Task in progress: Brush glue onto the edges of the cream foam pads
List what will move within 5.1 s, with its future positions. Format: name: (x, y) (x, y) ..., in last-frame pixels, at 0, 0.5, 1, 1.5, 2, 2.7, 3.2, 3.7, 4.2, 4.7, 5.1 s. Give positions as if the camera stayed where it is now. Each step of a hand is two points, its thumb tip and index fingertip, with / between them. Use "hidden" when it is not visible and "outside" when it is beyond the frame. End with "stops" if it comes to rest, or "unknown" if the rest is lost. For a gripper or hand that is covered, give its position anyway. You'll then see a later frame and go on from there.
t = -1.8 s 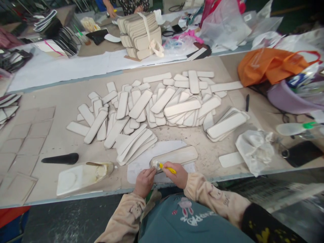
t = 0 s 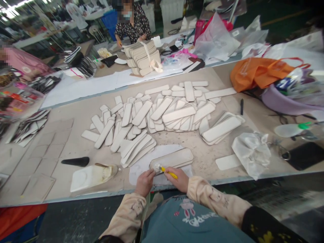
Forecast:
yellow-handled glue brush: (168, 172) (164, 172) (185, 167) (187, 168) (186, 166) (194, 167) (203, 167) (204, 157) (209, 164) (198, 152) (195, 151)
cream foam pad: (134, 143) (134, 143) (134, 143) (133, 145) (135, 144) (135, 144) (131, 142) (114, 135) (176, 178) (171, 160) (171, 159)
left hand: (152, 175)/(156, 172) (151, 176)/(156, 173) (135, 157)/(135, 152) (125, 147)/(128, 147) (129, 154)/(129, 151) (129, 151)/(130, 151) (122, 149)/(125, 148) (114, 146)/(115, 147) (167, 180)/(167, 180) (155, 165)/(153, 164) (155, 163)/(153, 162)
right hand: (165, 174)/(164, 175) (162, 173)/(162, 175) (183, 168)/(183, 167) (184, 172)/(184, 168) (182, 170)/(182, 166) (191, 172)/(190, 167) (198, 171)/(197, 166) (199, 163)/(199, 159) (202, 167)/(206, 166) (193, 156)/(194, 156) (191, 155)/(191, 155)

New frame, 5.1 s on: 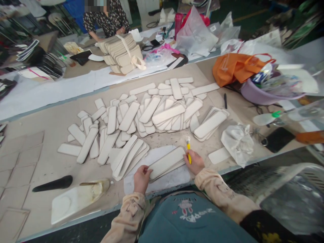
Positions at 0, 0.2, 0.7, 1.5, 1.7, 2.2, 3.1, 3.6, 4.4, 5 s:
yellow-handled glue brush: (189, 151) (189, 150) (189, 149) (189, 149) (188, 148) (183, 153) (190, 147) (193, 142) (159, 122) (152, 130)
cream foam pad: (167, 162) (166, 162) (167, 160) (166, 162) (166, 162) (165, 163) (167, 162) (167, 160) (147, 177) (140, 179)
beige rounded backing panel: hidden hidden hidden hidden hidden hidden hidden (167, 162) (150, 174) (144, 176)
left hand: (150, 169)/(148, 169) (150, 169)/(147, 166) (149, 171)/(147, 167) (149, 171)/(148, 166) (149, 171)/(148, 166) (151, 170)/(149, 166) (151, 170)/(150, 166) (150, 176)/(147, 175) (143, 163)/(154, 152) (141, 166)/(147, 159)
right hand: (186, 156)/(186, 155) (186, 155)/(186, 155) (185, 155)/(186, 153) (185, 154)/(185, 153) (185, 154)/(185, 152) (180, 162)/(178, 160) (185, 152)/(187, 149) (185, 147)/(191, 145) (133, 136)/(155, 122) (136, 136)/(147, 131)

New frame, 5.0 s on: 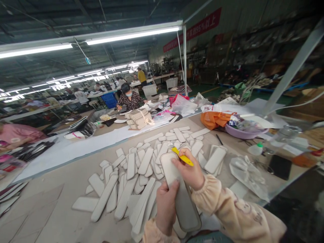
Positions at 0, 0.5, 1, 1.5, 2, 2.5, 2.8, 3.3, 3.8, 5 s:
yellow-handled glue brush: (182, 156) (184, 156) (187, 157) (187, 166) (190, 170) (203, 181) (206, 187) (196, 197) (194, 208) (204, 198)
cream foam pad: (180, 191) (181, 193) (185, 193) (178, 186) (184, 188) (188, 194) (191, 207) stops
beige rounded backing panel: (181, 192) (182, 194) (186, 194) (179, 186) (185, 188) (188, 194) (191, 208) stops
left hand: (178, 182)/(179, 181) (178, 182)/(179, 183) (177, 181)/(182, 183) (169, 177)/(173, 177) (182, 184)/(178, 179) (184, 207)/(182, 197) (176, 219)/(176, 213) (183, 233)/(185, 226) stops
right hand: (174, 160)/(179, 157) (175, 161)/(183, 156) (178, 160)/(184, 157) (177, 177)/(183, 167) (183, 175)/(187, 171) (198, 187)/(201, 185) (204, 193)/(205, 192) (200, 207)/(199, 207) (198, 215)/(197, 219) (206, 208)/(202, 203)

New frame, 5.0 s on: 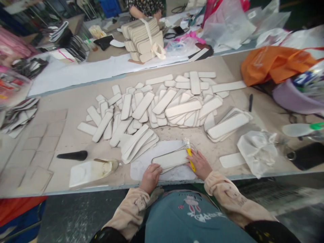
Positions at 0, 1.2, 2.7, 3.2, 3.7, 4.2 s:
yellow-handled glue brush: (190, 156) (197, 150) (214, 152) (237, 151) (263, 156) (267, 155)
cream foam pad: (172, 159) (165, 153) (158, 140) (175, 141) (192, 146) (191, 148)
beige rounded backing panel: (172, 160) (165, 154) (158, 141) (175, 142) (191, 147) (191, 149)
left hand: (159, 172)/(163, 170) (134, 128)/(134, 124) (136, 119)/(142, 110) (180, 140)/(179, 128) (193, 145)/(185, 129) (185, 143)/(182, 129)
right hand: (188, 163)/(187, 158) (183, 157)/(189, 151) (191, 160)/(203, 150) (215, 160)/(225, 151) (238, 165)/(250, 156) (240, 163)/(254, 153)

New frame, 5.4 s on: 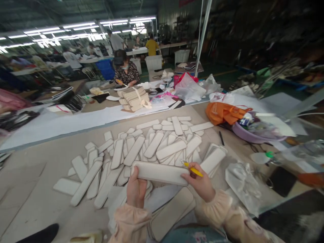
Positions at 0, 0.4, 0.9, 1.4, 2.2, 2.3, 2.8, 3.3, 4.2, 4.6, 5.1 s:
yellow-handled glue brush: (192, 169) (185, 162) (187, 143) (214, 157) (194, 195) (194, 197) (194, 199) (194, 206) (191, 212) (169, 236) (190, 213)
cream foam pad: (160, 173) (160, 170) (167, 152) (171, 130) stops
beige rounded backing panel: (160, 174) (160, 170) (167, 153) (171, 130) stops
left hand: (138, 167)/(139, 162) (135, 161)/(138, 157) (148, 146)/(150, 144) (159, 124)/(159, 125) (161, 236)/(156, 210) (161, 235)/(155, 210) (161, 237)/(154, 211) (159, 238)/(151, 214) (150, 240)/(157, 234) stops
right hand: (184, 174)/(190, 169) (175, 164)/(181, 163) (180, 146)/(185, 144) (207, 163)/(209, 160) (194, 202)/(191, 199) (194, 204)/(191, 202) (192, 217)/(192, 206) (192, 218)/(190, 211) (188, 213)/(188, 216) (166, 240)/(168, 240) (186, 211)/(188, 219)

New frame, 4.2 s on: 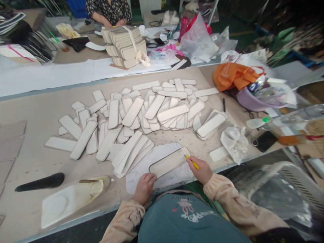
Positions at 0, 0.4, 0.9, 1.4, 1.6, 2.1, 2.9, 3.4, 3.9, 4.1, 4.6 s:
yellow-handled glue brush: (191, 161) (170, 177) (190, 161) (175, 169) (174, 171) (179, 168) (182, 170) (176, 168) (194, 151) (178, 167) (189, 163)
right hand: (188, 161)/(187, 163) (167, 179)/(169, 180) (188, 160)/(188, 165) (173, 169)/(173, 173) (172, 172)/(172, 175) (177, 169)/(176, 172) (180, 172)/(180, 174) (176, 170)/(176, 171) (191, 150)/(189, 152) (176, 169)/(177, 171) (185, 164)/(183, 166)

